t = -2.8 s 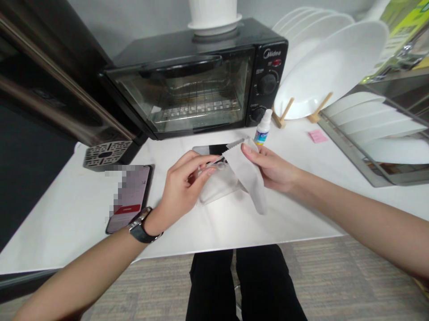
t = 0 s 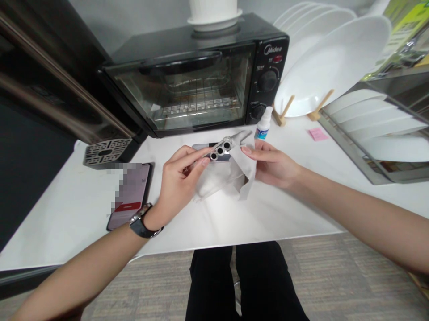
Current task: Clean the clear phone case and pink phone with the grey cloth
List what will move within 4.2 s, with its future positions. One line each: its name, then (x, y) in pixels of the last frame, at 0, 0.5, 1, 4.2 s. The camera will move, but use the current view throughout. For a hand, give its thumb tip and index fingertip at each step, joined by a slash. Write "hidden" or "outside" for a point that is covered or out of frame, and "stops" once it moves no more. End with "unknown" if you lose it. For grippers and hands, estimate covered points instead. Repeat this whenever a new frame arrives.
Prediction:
clear phone case: (221, 169) (221, 170) (223, 175) (229, 181)
grey cloth: (244, 164) (249, 169) (246, 165) (235, 172)
left hand: (209, 159)/(215, 150) (213, 162)/(221, 154) (220, 173)/(224, 155) (224, 191)/(230, 194)
right hand: (239, 149)/(240, 155) (239, 151)/(234, 157) (238, 138)/(233, 151) (216, 180)/(215, 139)

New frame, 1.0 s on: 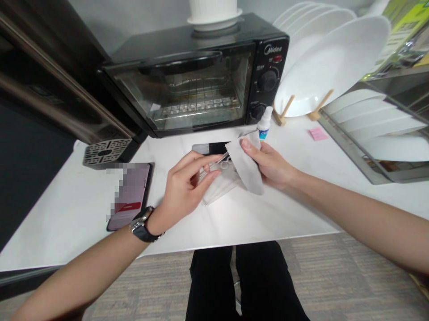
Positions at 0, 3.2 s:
grey cloth: (246, 165) (235, 173)
left hand: (220, 173)/(224, 156) (224, 191)/(230, 194)
right hand: (239, 138)/(234, 151) (216, 180)/(216, 140)

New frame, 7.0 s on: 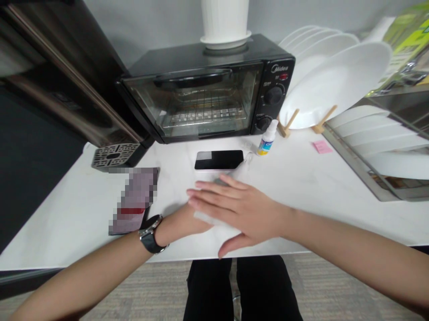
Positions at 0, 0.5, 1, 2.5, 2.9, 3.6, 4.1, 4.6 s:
clear phone case: (240, 169) (243, 165) (223, 197) (242, 164) (242, 164) (244, 166) (222, 188) (228, 178)
grey cloth: (213, 218) (214, 207) (223, 191) (217, 196) (216, 195) (214, 199) (223, 186) (243, 151)
left hand: (231, 204)/(233, 204) (227, 205)/(236, 206) (228, 198)/(228, 206) (227, 201)/(239, 198) (225, 202)/(239, 198) (230, 202)/(234, 211) (232, 199)/(236, 200) (228, 191)/(234, 194)
right hand: (215, 241)/(192, 202) (219, 232)/(195, 208) (230, 192)/(215, 187) (230, 203)/(212, 198) (233, 205)/(214, 206) (232, 207)/(216, 208) (231, 194)/(209, 177) (233, 181)/(218, 155)

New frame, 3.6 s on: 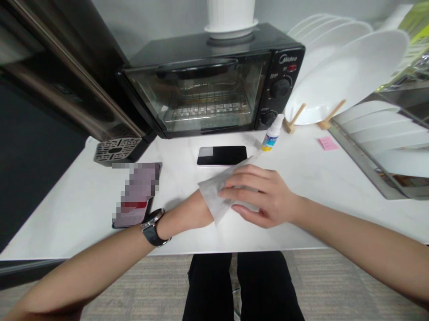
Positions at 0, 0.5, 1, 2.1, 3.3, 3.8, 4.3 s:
clear phone case: (248, 161) (225, 183) (231, 173) (221, 175) (225, 178) (226, 182) (225, 184)
grey cloth: (217, 193) (226, 181) (248, 146) (237, 180) (245, 165) (248, 171) (248, 169)
left hand: (232, 198)/(236, 206) (235, 194)/(239, 195) (231, 186)/(237, 190) (225, 180)/(208, 166) (225, 171)/(228, 155) (227, 177)/(232, 161) (225, 175)/(229, 160)
right hand: (236, 202)/(219, 203) (234, 189)/(212, 171) (237, 177)/(222, 149) (239, 176)/(229, 166) (245, 146)/(243, 154) (244, 150)/(243, 158) (246, 152)/(246, 155)

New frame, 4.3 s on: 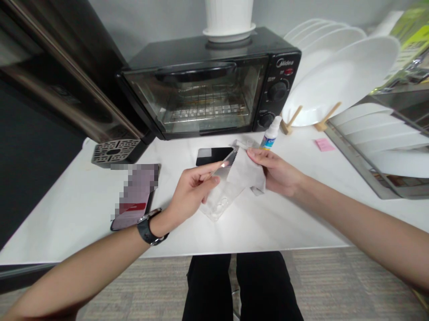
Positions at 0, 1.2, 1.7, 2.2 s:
clear phone case: (225, 185) (228, 189) (229, 194) (230, 193)
left hand: (224, 177)/(228, 162) (229, 178)/(232, 166) (231, 185)/(239, 172) (232, 183)/(239, 170)

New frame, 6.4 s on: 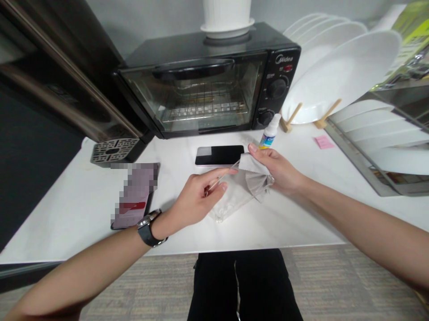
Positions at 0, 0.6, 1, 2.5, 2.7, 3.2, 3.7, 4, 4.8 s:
clear phone case: (234, 192) (234, 188) (232, 186) (235, 187) (235, 187) (234, 186) (246, 200) (250, 200) (247, 199)
grey cloth: (255, 175) (253, 171) (251, 169) (259, 172) (260, 173) (257, 170) (258, 167) (256, 185) (247, 191)
pink phone with black screen: (219, 155) (219, 155) (219, 155) (219, 155) (219, 155) (219, 155) (219, 155) (219, 155) (228, 150)
left hand: (228, 184)/(237, 173) (226, 181)/(234, 170) (224, 179)/(231, 168) (229, 184)/(237, 174) (229, 185)/(238, 175) (228, 190)/(243, 181) (223, 199)/(247, 204) (221, 175)/(235, 152) (227, 161)/(223, 140)

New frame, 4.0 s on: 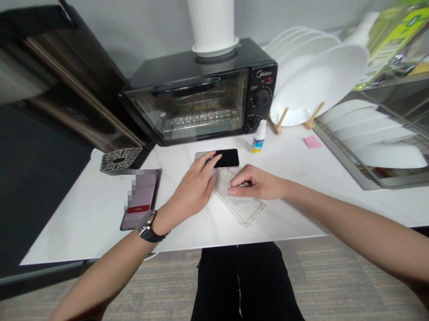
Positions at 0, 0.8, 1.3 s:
clear phone case: (239, 198) (239, 198) (232, 179)
pink phone with black screen: (220, 159) (221, 154) (215, 148)
left hand: (215, 177)/(227, 155) (221, 164)/(218, 145) (211, 155)/(212, 151)
right hand: (224, 199)/(254, 192) (223, 208)/(238, 206) (222, 177)/(225, 185)

